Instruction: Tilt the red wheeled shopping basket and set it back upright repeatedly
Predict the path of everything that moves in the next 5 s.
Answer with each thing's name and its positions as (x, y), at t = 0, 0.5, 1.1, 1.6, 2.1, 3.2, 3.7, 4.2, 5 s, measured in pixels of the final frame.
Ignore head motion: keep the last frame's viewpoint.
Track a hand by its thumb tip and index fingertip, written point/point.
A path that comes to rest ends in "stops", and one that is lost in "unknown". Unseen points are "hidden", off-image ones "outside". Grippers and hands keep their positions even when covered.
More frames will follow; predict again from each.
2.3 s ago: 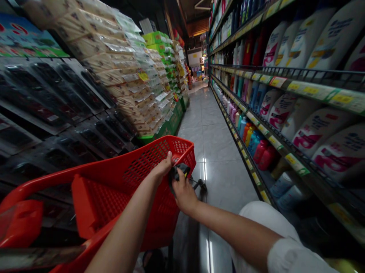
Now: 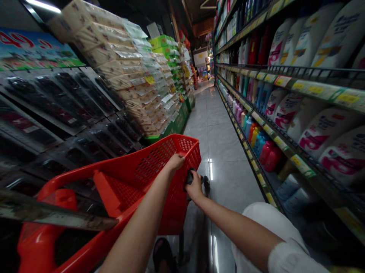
red wheeled shopping basket: (145, 182) (140, 180) (144, 171) (137, 182) (127, 191) (129, 185) (131, 187) (125, 185) (127, 186)
dark grey cleaning cloth: (189, 178) (186, 174) (174, 174) (175, 161) (164, 169) (204, 149) (184, 164) (155, 189) (166, 186)
left hand: (185, 160)/(186, 164) (167, 177)/(170, 179) (162, 174)/(167, 176) (69, 196)/(63, 181) (43, 175)/(88, 187) (45, 171)/(88, 180) (51, 164)/(89, 180) (50, 166)/(89, 182) (63, 158)/(96, 175)
right hand: (187, 184)/(189, 171) (183, 185)/(183, 173) (175, 190)/(168, 176) (178, 174)/(169, 160) (170, 182)/(155, 173) (200, 156)/(203, 145) (180, 176)/(178, 162) (152, 204)/(144, 188) (167, 204)/(156, 188)

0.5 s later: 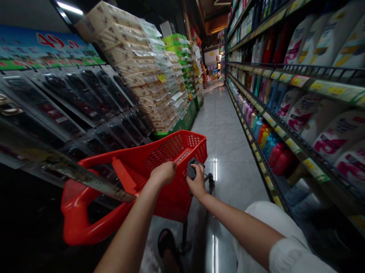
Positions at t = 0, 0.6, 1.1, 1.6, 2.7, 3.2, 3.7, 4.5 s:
red wheeled shopping basket: (151, 171) (155, 162) (153, 169) (144, 176) (146, 171) (147, 173) (142, 171) (143, 172)
dark grey cleaning cloth: (193, 169) (182, 168) (184, 155) (173, 162) (211, 146) (192, 160) (165, 179) (174, 179)
left hand: (176, 170)/(178, 172) (171, 167)/(176, 169) (99, 175)/(94, 162) (81, 155)/(112, 170) (81, 152)/(112, 164) (85, 147)/(112, 164) (84, 149)/(112, 165) (93, 143)/(118, 160)
right hand: (190, 179)/(190, 168) (182, 182)/(176, 169) (186, 168)/(178, 155) (178, 174)/(165, 165) (207, 152)/(211, 142) (187, 170)/(186, 157) (161, 194)/(155, 178) (174, 195)/(165, 179)

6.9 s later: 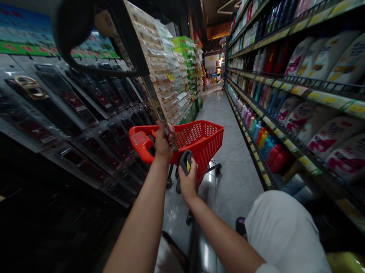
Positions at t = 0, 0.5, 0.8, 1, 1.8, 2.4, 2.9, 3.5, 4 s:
red wheeled shopping basket: (185, 146) (189, 145) (186, 146) (187, 140) (182, 157) (178, 157) (180, 160) (173, 162) (177, 151)
dark grey cleaning cloth: (185, 162) (186, 152) (185, 162) (179, 152) (132, 42) outside (164, 129) (192, 155) (181, 160)
left hand: (158, 119)/(172, 133) (159, 120)/(173, 134) (156, 122)/(172, 133) (147, 128)/(167, 123) (154, 129)/(166, 124) (155, 130)/(167, 124) (145, 132)/(166, 124) (146, 115)/(160, 138) (146, 124)/(163, 144)
right hand: (182, 167)/(190, 156) (188, 162)/(183, 146) (187, 172)/(183, 159) (185, 165)/(177, 150) (137, 71)/(122, 28) (85, 40)/outside (172, 140)/(157, 134) (190, 163)/(186, 150) (178, 169)/(183, 153)

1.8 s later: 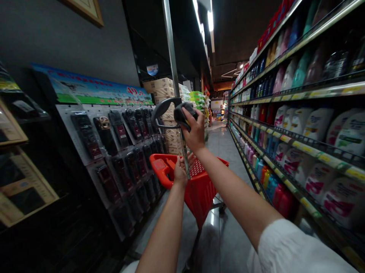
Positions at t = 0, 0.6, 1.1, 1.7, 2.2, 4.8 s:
red wheeled shopping basket: (197, 180) (194, 181) (195, 183) (193, 182) (196, 174) (205, 173)
dark grey cleaning cloth: (184, 114) (162, 104) (187, 157) (203, 182) (194, 185) (192, 209)
left hand: (179, 156)/(188, 154) (179, 157)/(189, 154) (173, 158)/(188, 154) (180, 147)/(185, 163) (179, 153)/(186, 168) (186, 148)/(192, 164)
right hand: (183, 125)/(182, 110) (167, 115)/(155, 104) (191, 166)/(183, 160) (201, 188)/(199, 177) (191, 192)/(196, 178) (191, 203)/(199, 195)

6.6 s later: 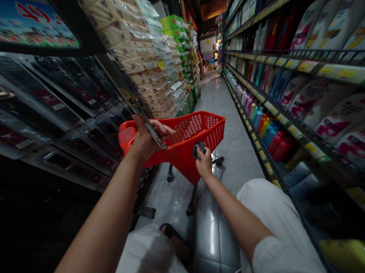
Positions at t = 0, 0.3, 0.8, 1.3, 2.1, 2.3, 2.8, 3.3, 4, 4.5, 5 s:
red wheeled shopping basket: (180, 142) (181, 142) (183, 142) (180, 143) (174, 141) (175, 139) (171, 152) (173, 145) (182, 143) (183, 141) (181, 140)
dark grey cleaning cloth: (198, 150) (196, 171) (206, 166) (198, 162) (175, 151) (166, 160) (205, 154) (200, 147) (223, 130) (207, 131) (207, 124)
left hand: (136, 110)/(162, 131) (133, 110)/(163, 131) (133, 109)/(164, 132) (135, 110)/(163, 132) (141, 136)/(142, 152) (146, 137)/(153, 150) (158, 137)/(165, 145) (139, 135)/(145, 136) (167, 132)/(169, 136) (170, 133)/(170, 145) (166, 134)/(167, 145)
right hand: (199, 160)/(196, 146) (194, 180)/(194, 166) (202, 173)/(205, 164) unknown

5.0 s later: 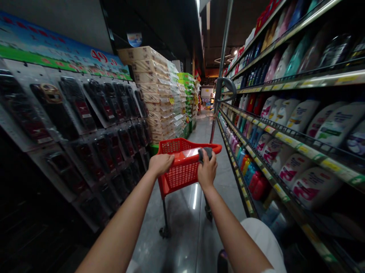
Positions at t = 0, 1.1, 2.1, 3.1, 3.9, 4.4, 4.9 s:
red wheeled shopping basket: (182, 163) (180, 162) (175, 160) (178, 165) (181, 165) (178, 167) (171, 167)
dark grey cleaning cloth: (205, 154) (192, 159) (181, 163) (172, 155) (217, 146) (213, 158) (187, 156)
left hand: (173, 155)/(169, 165) (173, 149)/(176, 155) (167, 145)/(176, 162) (172, 160)/(169, 164) (171, 168)/(168, 165) (171, 168)/(168, 166) (173, 165)/(171, 166)
right hand: (203, 164)/(203, 150) (197, 170)/(190, 154) (186, 174)/(177, 162) (174, 157)/(172, 153) (214, 147)/(213, 147) (209, 161)/(211, 154) (188, 161)/(185, 155)

